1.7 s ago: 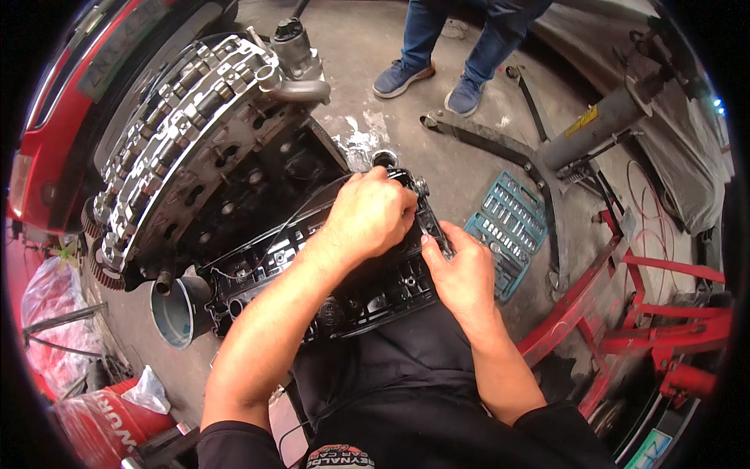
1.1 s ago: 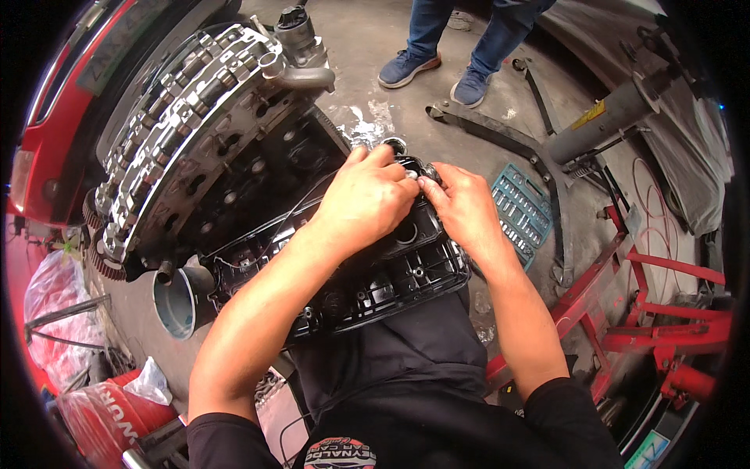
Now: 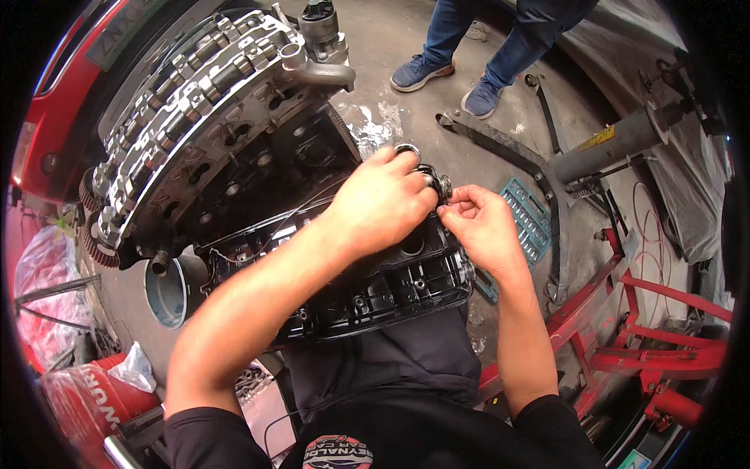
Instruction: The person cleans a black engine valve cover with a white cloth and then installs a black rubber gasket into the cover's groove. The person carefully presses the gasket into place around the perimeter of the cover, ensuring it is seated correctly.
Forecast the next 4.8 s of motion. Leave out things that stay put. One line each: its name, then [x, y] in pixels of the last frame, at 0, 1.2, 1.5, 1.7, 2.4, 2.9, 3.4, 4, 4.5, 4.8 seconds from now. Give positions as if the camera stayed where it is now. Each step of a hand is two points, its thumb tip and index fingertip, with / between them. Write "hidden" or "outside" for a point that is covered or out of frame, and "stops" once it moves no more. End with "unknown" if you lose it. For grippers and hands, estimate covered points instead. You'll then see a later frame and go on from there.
black engine valve cover: [352, 272] [327, 270] [327, 272] [327, 267] [345, 266] [346, 263] [360, 258] [338, 269] [331, 274] [331, 274]
black rubber gasket: [307, 199] [329, 192] [333, 187] [334, 187] [350, 186] [352, 182] [349, 187] [345, 189] [340, 186] [334, 192]
white cloth: hidden [229, 317] [226, 321] [229, 317] [237, 316] [238, 317] [242, 321] [240, 322] [224, 324] [285, 315]
left hand: [417, 215]/[414, 204] [218, 308]/[222, 303] [215, 311]/[221, 307] [218, 307]/[224, 303] [227, 304]/[234, 304] [228, 305]/[237, 305] [231, 309]/[240, 309] [227, 312]/[236, 311] [212, 318]/[206, 330] [261, 291]/[244, 273]
right hand: [443, 208]/[449, 203] [449, 214]/[457, 205] [457, 209]/[463, 203] [448, 207]/[455, 205] [476, 201]/[471, 204] [472, 193]/[466, 193] [473, 180]/[473, 174] [466, 167]/[468, 175] [454, 162]/[456, 160] [447, 158]/[447, 156]

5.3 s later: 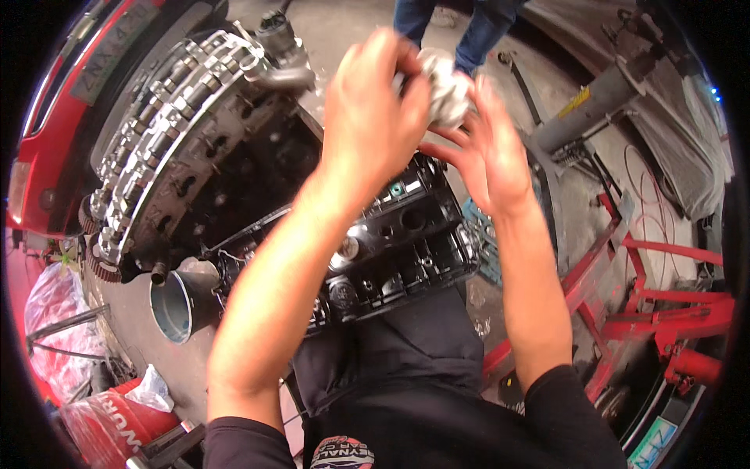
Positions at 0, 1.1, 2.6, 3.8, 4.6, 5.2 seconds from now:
black engine valve cover: [357, 249] [342, 248] [325, 257] [331, 263] [329, 265] [277, 246]
black rubber gasket: [267, 218] [398, 151] [226, 246] [227, 250] [229, 249] [272, 211]
white cloth: [441, 90] hidden [358, 179] [384, 164] [373, 181] [433, 286]
left hand: [432, 80]/[422, 71] [385, 160]/[379, 149] [389, 165]/[369, 152] [420, 160]/[415, 151] [414, 161]/[413, 154] [434, 220]/[427, 194]
right hand: [473, 86]/[445, 79] [419, 143]/[426, 147] [412, 147]/[418, 142] [418, 172]/[427, 163] [414, 175]/[426, 164] [458, 238]/[431, 219]

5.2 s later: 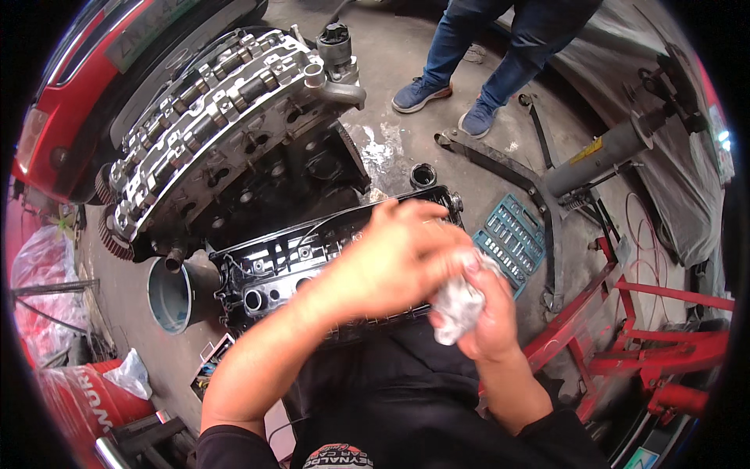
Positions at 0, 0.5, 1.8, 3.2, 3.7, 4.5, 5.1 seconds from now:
black engine valve cover: [322, 252] [365, 270] [359, 277] [364, 271] [349, 284] [369, 287] [384, 299]
black rubber gasket: [322, 219] [261, 241] [245, 247] [434, 212] [407, 214] [376, 223] [351, 244]
white cloth: [459, 303] [485, 241] [467, 207] [461, 242] [444, 253] [489, 276] [517, 274]
left hand: [469, 246]/[461, 223] [456, 194]/[455, 187] [440, 192]/[445, 187] [445, 212]/[451, 192] [435, 216]/[445, 199] [364, 236]/[368, 218] [460, 229]/[440, 221]
right hand: [484, 263]/[461, 245] [458, 243]/[467, 228] [448, 206]/[458, 199] [438, 255]/[446, 214] [424, 267]/[438, 217] [460, 291]/[463, 239] [504, 278]/[510, 251]

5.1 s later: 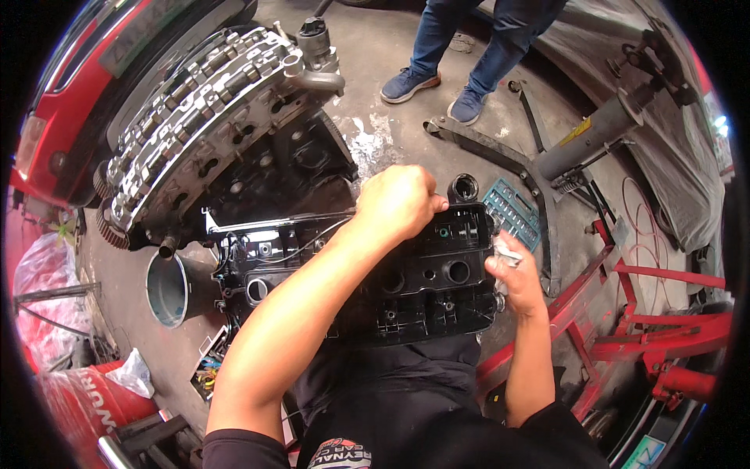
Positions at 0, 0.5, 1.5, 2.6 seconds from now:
black engine valve cover: [369, 279] [363, 271] [351, 271] [345, 268]
black rubber gasket: [334, 225] [388, 206] [321, 206] [282, 209]
white cloth: [505, 253] [459, 205] [360, 196] [309, 196]
left hand: [442, 207]/[423, 201] [370, 207]/[368, 199] [290, 217]/[292, 209] [259, 218]/[260, 206]
right hand: [491, 257]/[498, 230] [453, 205]/[453, 197] [352, 208]/[365, 198] [303, 211]/[311, 196]

